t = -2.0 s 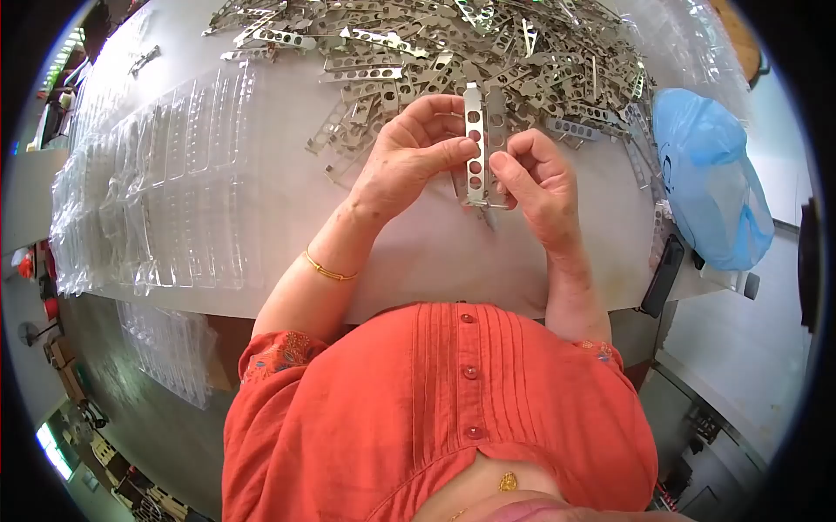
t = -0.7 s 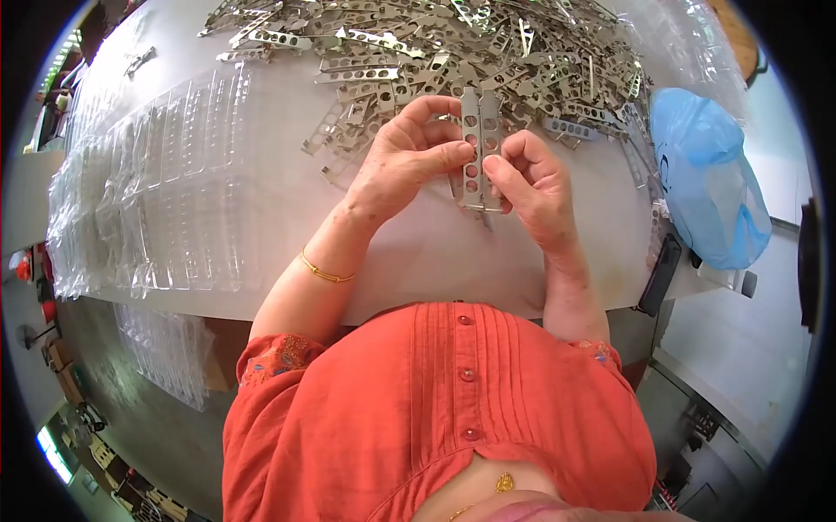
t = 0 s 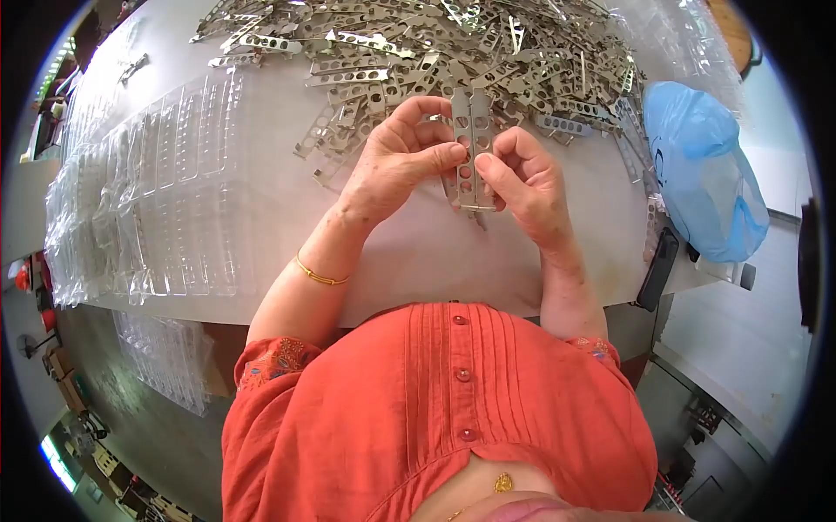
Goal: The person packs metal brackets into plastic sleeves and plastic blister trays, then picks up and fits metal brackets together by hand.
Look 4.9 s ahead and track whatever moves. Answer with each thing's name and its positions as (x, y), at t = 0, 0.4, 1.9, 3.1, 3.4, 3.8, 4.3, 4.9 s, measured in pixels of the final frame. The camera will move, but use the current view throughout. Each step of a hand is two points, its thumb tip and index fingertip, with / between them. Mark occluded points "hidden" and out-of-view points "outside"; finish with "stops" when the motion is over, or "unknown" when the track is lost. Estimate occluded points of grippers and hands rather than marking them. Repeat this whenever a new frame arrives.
perforated metal bracket: (462, 149) (463, 149) (451, 151) (466, 153) (465, 157) (466, 157) (461, 165) (466, 170)
perforated metal bracket: (482, 149) (483, 149) (491, 141) (469, 153) (468, 157) (467, 157) hidden hidden
left hand: (461, 147)/(456, 111) (465, 147)/(457, 112) (457, 138)/(442, 134) (465, 151)/(480, 138) (461, 148)/(476, 142) (460, 154)/(472, 150) (451, 150)/(457, 146) (455, 156)/(465, 146)
right hand: (485, 159)/(495, 168) (486, 160)/(495, 167) (496, 148)/(501, 156) (478, 160)/(476, 172) (476, 166)/(463, 164) (471, 169)/(456, 166) (594, 170)/(598, 169) (666, 204)/(668, 199)

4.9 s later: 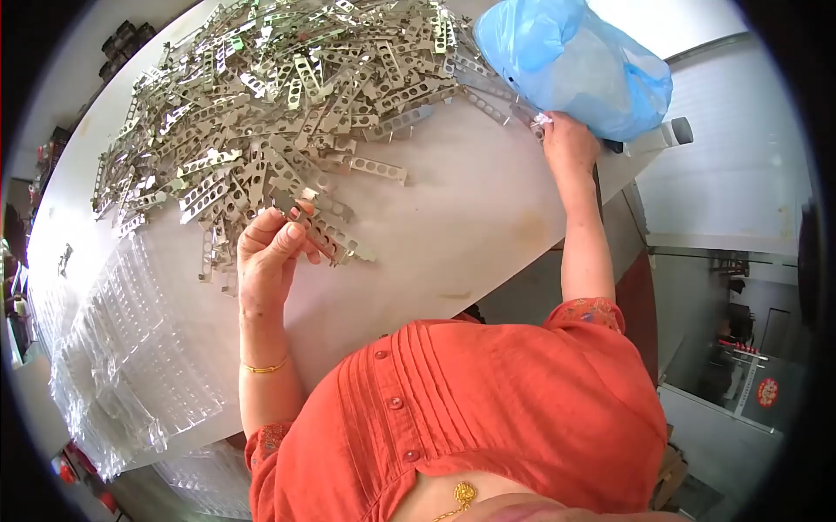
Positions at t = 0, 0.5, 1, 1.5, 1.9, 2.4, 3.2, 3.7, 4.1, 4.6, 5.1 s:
crumpled white tissue: (541, 124) (521, 122) (546, 499) (578, 517) (651, 514) (594, 493) (686, 511) (643, 495) (478, 369) (551, 141) (546, 125)
left hand: (297, 226)/(299, 212) (295, 225)/(302, 213) (299, 225)/(306, 213) (301, 224)/(311, 211) (299, 224)/(311, 210) (302, 225)/(310, 214) stops
right hand: (549, 122)/(550, 115) (539, 133)/(543, 130) (548, 384)/(540, 348) outside (687, 388)/(665, 433) (682, 437)/(672, 449) (758, 403)/(735, 399) (687, 458)/(668, 423) (492, 380)/(469, 309) (556, 139)/(560, 134) (552, 120)/(561, 117)

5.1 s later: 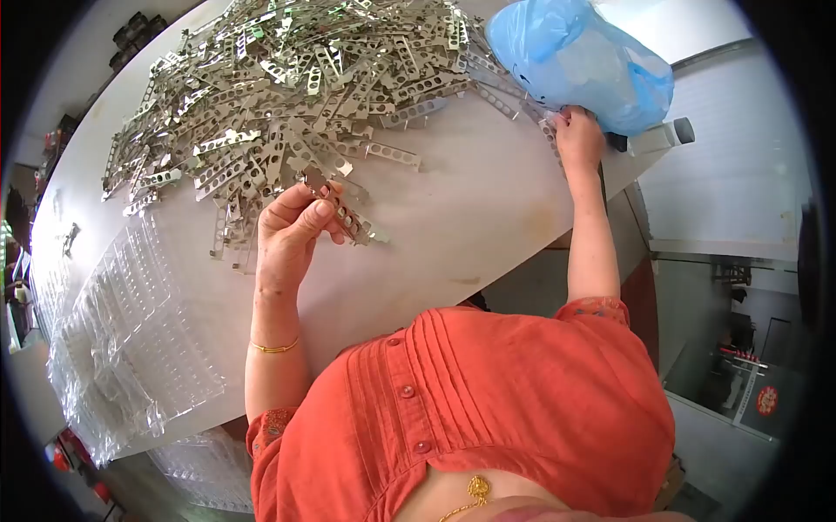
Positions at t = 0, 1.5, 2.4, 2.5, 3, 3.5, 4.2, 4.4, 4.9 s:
perforated metal bracket: (336, 205) (343, 210) (337, 214) (330, 213) (333, 223) (338, 222) (354, 210) (343, 201) (337, 198)
left hand: (326, 202)/(335, 192) (331, 204)/(344, 190) (322, 203)/(333, 201) (313, 202)/(329, 189) (309, 206)/(330, 193) (326, 208)/(343, 200) (363, 209)/(375, 212) (356, 204)/(366, 212) (344, 200)/(354, 213)
right hand: (559, 117)/(568, 114) (557, 122)/(558, 125) (561, 126)/(570, 123) (565, 127)/(571, 128) (332, 186)/(307, 145) (340, 177)/(319, 163) (360, 196)/(354, 187) (453, 131)/(451, 117) (619, 66)/(623, 78)

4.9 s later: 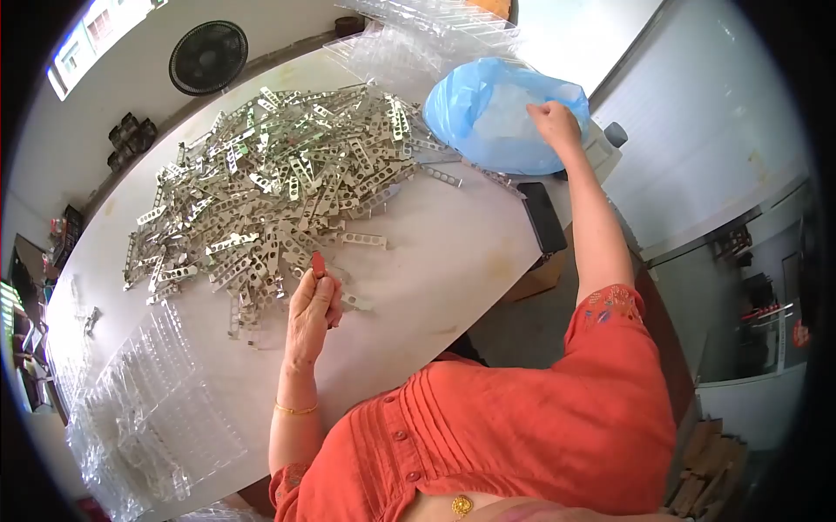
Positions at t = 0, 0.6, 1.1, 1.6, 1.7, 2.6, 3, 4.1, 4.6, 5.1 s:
perforated metal bracket: (323, 277) (307, 278) (268, 281) (285, 277) (270, 275) (272, 277) (260, 277) (268, 276) stops
clear plastic sleeve: hidden (483, 141) (294, 263) (313, 257) (318, 246) (325, 232) (321, 230) (322, 228) (330, 221) (325, 210)
left hand: (328, 277)/(338, 287) (315, 272)/(327, 276) (279, 273)/(285, 272) (300, 270)/(306, 270) (282, 269)/(293, 268) (286, 268)/(292, 273) (271, 268)/(282, 263) (278, 268)/(289, 265) (278, 268)/(289, 253) (274, 268)/(286, 252)
right hand: (532, 107)/(542, 114) (497, 164)/(491, 159) (331, 316)/(327, 308) (315, 218)/(314, 215) (334, 195)/(334, 195) (371, 172)/(368, 177) (367, 174)/(363, 180) (365, 179)/(363, 184) (374, 173)/(368, 178) (335, 209)/(330, 213)

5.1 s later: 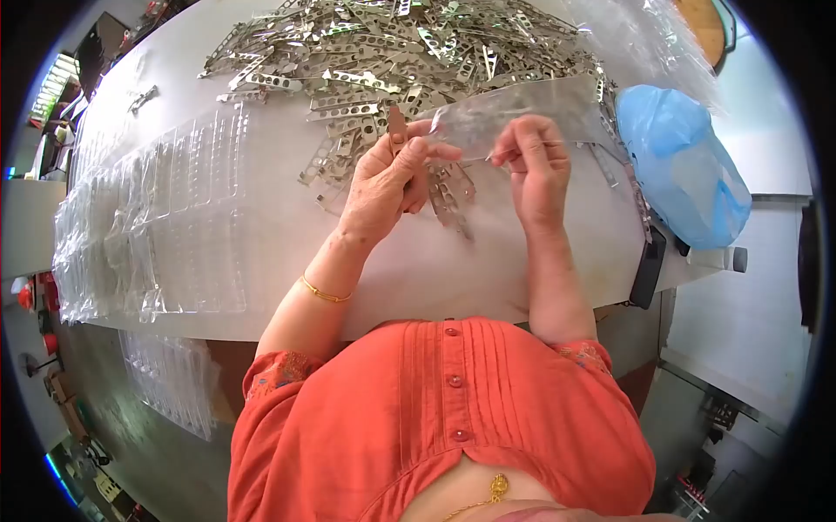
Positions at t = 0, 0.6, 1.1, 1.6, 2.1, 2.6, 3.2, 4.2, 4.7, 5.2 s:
perforated metal bracket: (398, 141) (438, 188) (443, 208) (465, 174) (455, 160) (459, 152) (459, 153) (464, 171) (466, 163) (469, 158)
clear plastic sleeve: (516, 119) (519, 126) (493, 127) (514, 127) (482, 105) (480, 113) (474, 125) (485, 155) (473, 151) (474, 155)
left hand: (416, 138)/(436, 129) (451, 180)/(460, 164) (459, 212)/(461, 185) (453, 192)/(462, 180) (455, 174)/(457, 162) (447, 171)/(446, 139) (448, 171)/(450, 149) (459, 181)/(463, 156) (451, 182)/(459, 169) (450, 185)/(462, 174)
right hand: (526, 126)/(516, 125) (545, 124)/(538, 128) (474, 163)/(470, 164) (491, 148)/(490, 144) (465, 170)/(461, 162) (465, 170)/(457, 157) (465, 164)/(461, 152) (468, 186)/(454, 137) (485, 157)/(474, 129) (478, 163)/(463, 149)

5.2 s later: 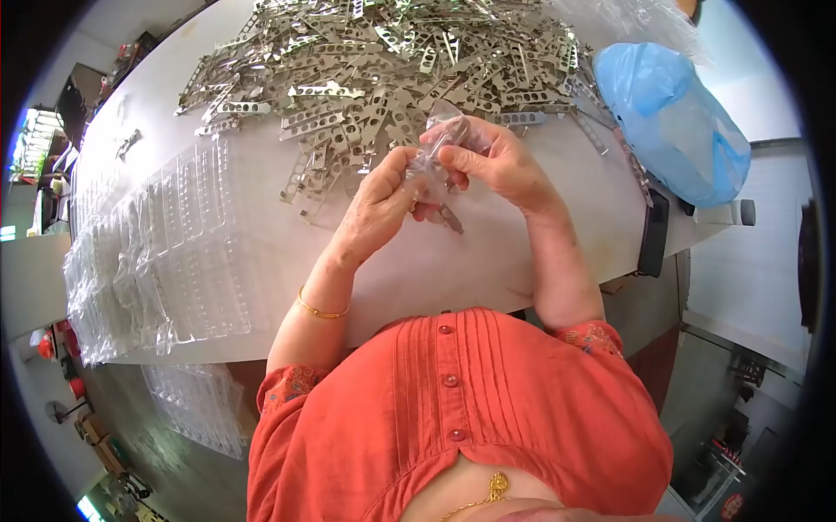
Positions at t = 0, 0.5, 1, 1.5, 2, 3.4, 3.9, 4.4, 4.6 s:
perforated metal bracket: (438, 150) (445, 146) (458, 137) (453, 135) (447, 129) (434, 167) (143, 278) (159, 284) (164, 282)
clear plastic sleeve: (441, 146) (439, 153) (457, 135) (453, 135) (450, 130) (438, 163) (140, 274) (156, 279) (162, 277)
left hand: (423, 181)/(434, 167) (409, 159)/(411, 150) (409, 159)/(408, 163) (402, 154)/(402, 150) (392, 147)/(397, 143) (409, 201)/(408, 200) (154, 296)/(151, 292) (167, 301)/(168, 299) (175, 301)/(174, 298)
right hand: (445, 154)/(429, 142) (451, 143)/(440, 139) (479, 116)/(469, 111) (470, 121)/(465, 115) (482, 110)/(475, 104) (436, 167)/(436, 157) (456, 151)/(437, 138) (625, 390)/(594, 354) outside

